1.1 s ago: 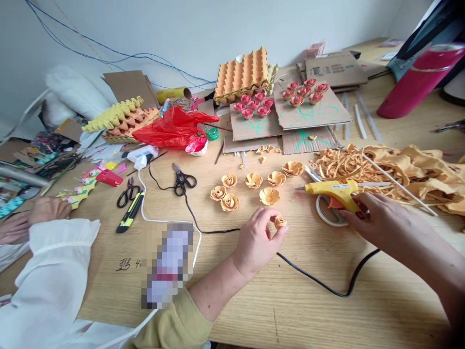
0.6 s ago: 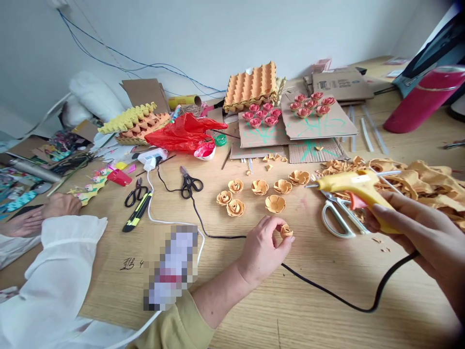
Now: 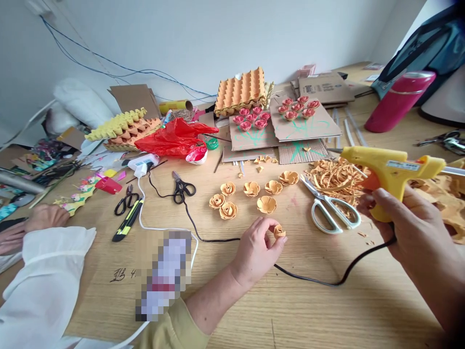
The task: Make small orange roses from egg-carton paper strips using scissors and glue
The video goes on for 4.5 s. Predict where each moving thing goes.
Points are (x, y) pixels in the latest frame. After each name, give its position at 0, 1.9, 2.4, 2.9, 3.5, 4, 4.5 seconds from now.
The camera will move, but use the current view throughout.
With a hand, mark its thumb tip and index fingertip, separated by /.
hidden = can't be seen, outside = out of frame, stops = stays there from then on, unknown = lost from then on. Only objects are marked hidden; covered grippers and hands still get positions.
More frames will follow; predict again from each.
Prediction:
yellow hot glue gun: (387, 169) (325, 211) (325, 214) (325, 217) (325, 221) stops
rolled orange paper rosebud: (279, 232) (266, 216) stops
left hand: (281, 239)/(279, 232) (274, 223)/(266, 212) stops
right hand: (375, 190)/(371, 189) (336, 221)/(315, 229) (332, 229)/(314, 236) (333, 232)/(316, 238) (332, 237)/(317, 239) (329, 236)/(315, 236) (333, 236)/(318, 240)

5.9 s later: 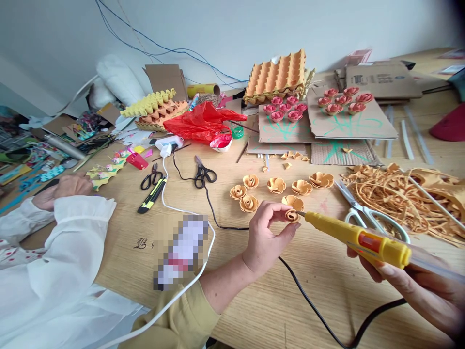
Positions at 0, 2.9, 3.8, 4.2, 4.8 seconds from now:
yellow hot glue gun: (365, 242) hidden (366, 217) (371, 220) (371, 220)
rolled orange paper rosebud: (292, 216) (296, 222) (298, 224) (315, 241) (317, 247)
left hand: (299, 224)/(292, 211) (299, 229)/(296, 218) (302, 231)/(299, 219) (319, 249)/(316, 238) (325, 256)/(320, 245)

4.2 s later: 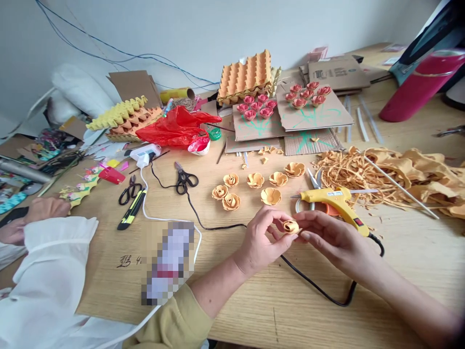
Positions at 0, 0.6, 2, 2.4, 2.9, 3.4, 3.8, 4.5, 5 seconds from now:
rolled orange paper rosebud: (291, 227) (292, 232) (294, 234) (294, 234) (294, 236) (295, 236) (295, 237) (292, 232) (292, 234)
left hand: (295, 234)/(291, 225) (300, 239)/(295, 230) (300, 241)/(298, 231) (302, 242)/(299, 232) (300, 241)/(298, 234) (301, 243)/(301, 237) (301, 243)/(301, 236) (300, 241)/(298, 227) (301, 242)/(298, 234)
right hand: (302, 235)/(294, 223) (300, 237)/(292, 232) (300, 237)/(293, 231) (301, 233)/(296, 234) (301, 234)/(294, 236) (302, 236)/(294, 231) stops

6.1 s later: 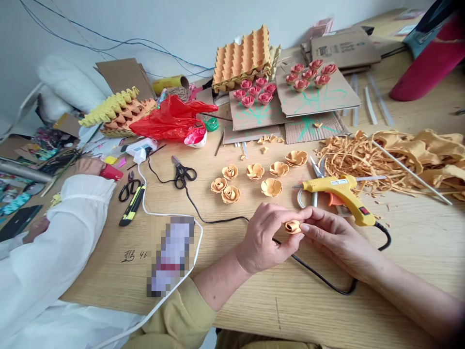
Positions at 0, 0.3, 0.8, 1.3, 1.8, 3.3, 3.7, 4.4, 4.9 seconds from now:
rolled orange paper rosebud: (293, 227) (292, 229) (294, 235) (292, 230) (292, 231) (296, 223) (295, 220) (287, 213) (282, 208)
left hand: (302, 233)/(302, 220) (302, 233)/(306, 221) (299, 237)/(312, 220) (300, 236)/(310, 216) (298, 236)/(310, 216) (297, 231)/(299, 207) (298, 227)/(297, 208) (295, 222)/(288, 209) (287, 216)/(284, 204)
right hand: (300, 225)/(294, 224) (299, 227)/(294, 227) (298, 229)/(296, 230) (299, 226)/(294, 228) (299, 226)/(293, 227) (303, 223)/(296, 217) (302, 225)/(300, 216) unknown

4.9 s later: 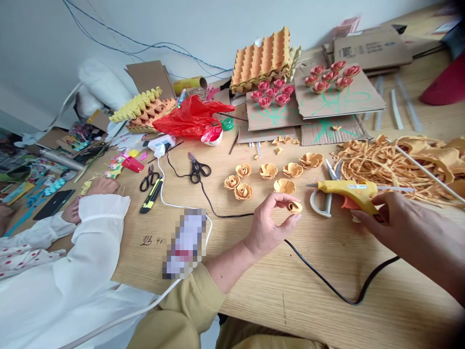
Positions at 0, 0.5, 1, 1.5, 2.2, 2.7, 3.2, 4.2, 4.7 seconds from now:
yellow hot glue gun: (357, 194) (380, 177) (369, 186) (369, 196) (365, 201) (366, 202) (366, 201) (368, 184) hidden
rolled orange paper rosebud: (294, 207) (289, 205) (290, 202) (286, 200) (288, 203) (288, 203) (288, 203) (286, 200) (291, 204)
left hand: (299, 215)/(296, 203) (298, 213)/(294, 200) (296, 210)/(293, 197) (293, 209)/(288, 195) (292, 210)/(290, 197) (292, 211)/(290, 197) (292, 211)/(290, 197) (287, 205)/(287, 197) (292, 209)/(295, 201)
right hand: (349, 212)/(374, 210) (386, 194)/(376, 210) (381, 210)/(359, 222) (379, 206)/(366, 225) (376, 212)/(360, 223) (379, 211)/(364, 226) (376, 210)/(371, 231) (375, 200)/(371, 216) unknown

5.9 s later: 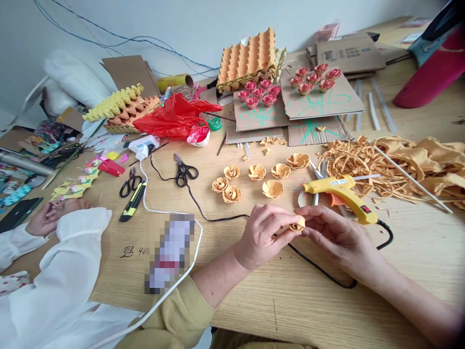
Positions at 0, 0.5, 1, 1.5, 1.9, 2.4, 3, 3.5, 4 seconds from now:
left hand: (301, 231)/(303, 221) (306, 234)/(299, 222) (303, 234)/(302, 222) (301, 233)/(303, 221) (302, 235)/(302, 220) (305, 235)/(300, 221) (303, 235)/(297, 220) (306, 242)/(299, 226) (309, 248)/(297, 226)
right hand: (302, 231)/(294, 215) (302, 232)/(294, 219) (303, 232)/(295, 221) (302, 233)/(294, 219) (303, 234)/(294, 218) (302, 233)/(293, 221) (301, 234)/(289, 216) (302, 238)/(290, 227) (303, 239)/(290, 227)

